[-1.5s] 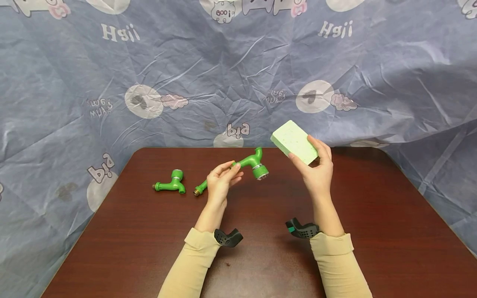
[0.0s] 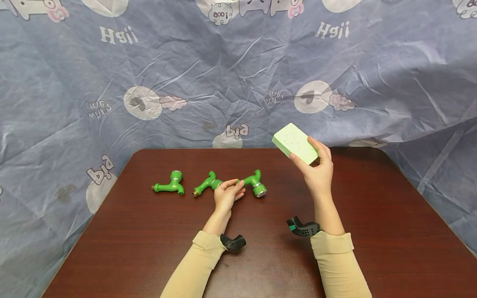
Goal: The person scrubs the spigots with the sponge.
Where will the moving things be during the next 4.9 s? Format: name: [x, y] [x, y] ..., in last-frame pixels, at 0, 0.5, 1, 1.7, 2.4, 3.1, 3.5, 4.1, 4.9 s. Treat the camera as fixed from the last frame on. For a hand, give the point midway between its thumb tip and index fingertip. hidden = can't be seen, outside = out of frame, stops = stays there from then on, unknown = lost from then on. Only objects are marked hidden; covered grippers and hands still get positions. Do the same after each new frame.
green spigot: [209, 182] [209, 182] [209, 182] [209, 182] [209, 182] [210, 182] [212, 179] [210, 177] [213, 171]
left hand: [246, 181] [246, 184] [244, 184] [243, 183] [210, 172] [208, 188] [207, 184] [207, 181] [207, 175]
right hand: [307, 147] [307, 147] [306, 148] [305, 148] [302, 149] [302, 149] [303, 149] [300, 150] [297, 151]

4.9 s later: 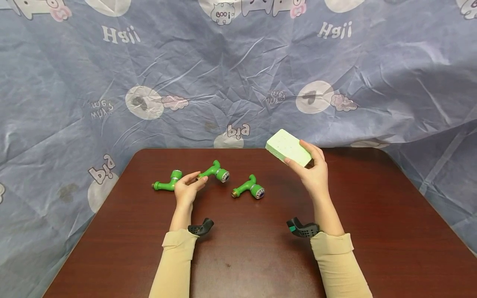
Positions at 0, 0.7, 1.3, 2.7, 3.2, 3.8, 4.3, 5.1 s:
light green sponge: [288, 148] [271, 154] [258, 160] [267, 162] [281, 153] [280, 152] [278, 153] [274, 160]
green spigot: [215, 171] [244, 163] [246, 171] [240, 160] [240, 158] [249, 160] stops
left hand: [209, 175] [234, 168] [243, 171] [236, 166] [230, 164] [237, 166] stops
right hand: [299, 151] [282, 155] [268, 162] [278, 163] [291, 155] [291, 154] [288, 155] [281, 161]

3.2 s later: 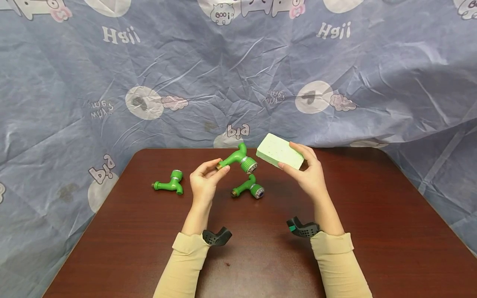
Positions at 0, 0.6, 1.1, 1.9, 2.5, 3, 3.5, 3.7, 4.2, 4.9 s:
light green sponge: [280, 152] [280, 152] [278, 153] [273, 160] [274, 160] [276, 158] [279, 150] [275, 152] stops
left hand: [229, 164] [236, 166] [234, 166] [235, 165] [238, 167] [235, 167] [238, 168] [240, 169] [239, 168] [236, 167]
right hand: [290, 154] [290, 154] [287, 155] [280, 161] [281, 161] [284, 158] [291, 153] [287, 153] [289, 152] [285, 154]

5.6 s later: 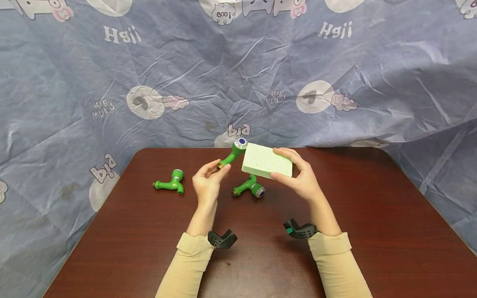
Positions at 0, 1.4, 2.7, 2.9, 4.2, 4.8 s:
light green sponge: [267, 161] [264, 173] [276, 164] [273, 165] [283, 153] [279, 158]
green spigot: [234, 154] [252, 156] [242, 154] [243, 155] [247, 157] [247, 157]
left hand: [230, 163] [242, 170] [234, 164] stops
right hand: [278, 164] [275, 173] [286, 166] [285, 165] [293, 154] [288, 157]

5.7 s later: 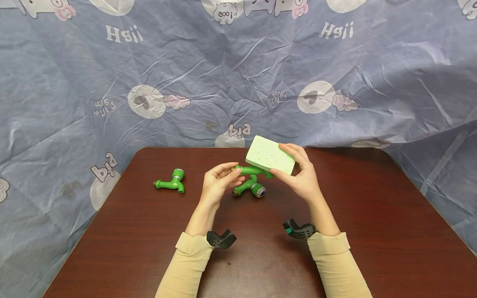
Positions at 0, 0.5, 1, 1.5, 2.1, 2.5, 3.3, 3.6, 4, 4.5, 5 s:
light green sponge: [270, 156] [269, 155] [273, 152] [261, 160] [277, 153] [284, 151] [274, 156] [271, 158] stops
green spigot: [253, 170] [246, 163] [246, 158] [240, 154] [247, 158] [245, 156] [246, 168] [249, 173] [247, 169] [243, 161] [244, 159]
left hand: [244, 168] [240, 165] [236, 162] [239, 163] [237, 162] [234, 161] [242, 165] [246, 168] [242, 165] [235, 162] [235, 159]
right hand: [283, 158] [280, 158] [284, 156] [272, 163] [288, 155] [295, 153] [286, 156] [282, 158] stops

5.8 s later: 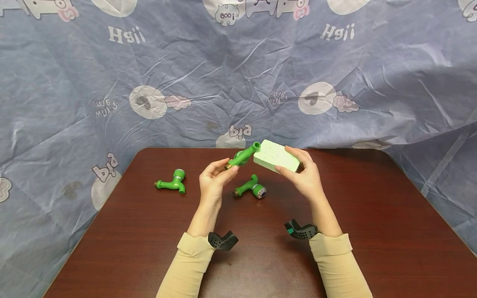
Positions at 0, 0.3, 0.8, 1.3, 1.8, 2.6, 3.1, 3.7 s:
light green sponge: [277, 157] [275, 156] [266, 166] [265, 165] [265, 166] [273, 163] [280, 156] [284, 148]
left hand: [238, 164] [238, 165] [243, 165] [242, 164] [241, 164] [230, 159] [231, 160] [240, 164]
right hand: [287, 157] [286, 158] [277, 167] [276, 167] [277, 167] [285, 165] [291, 158] [295, 151]

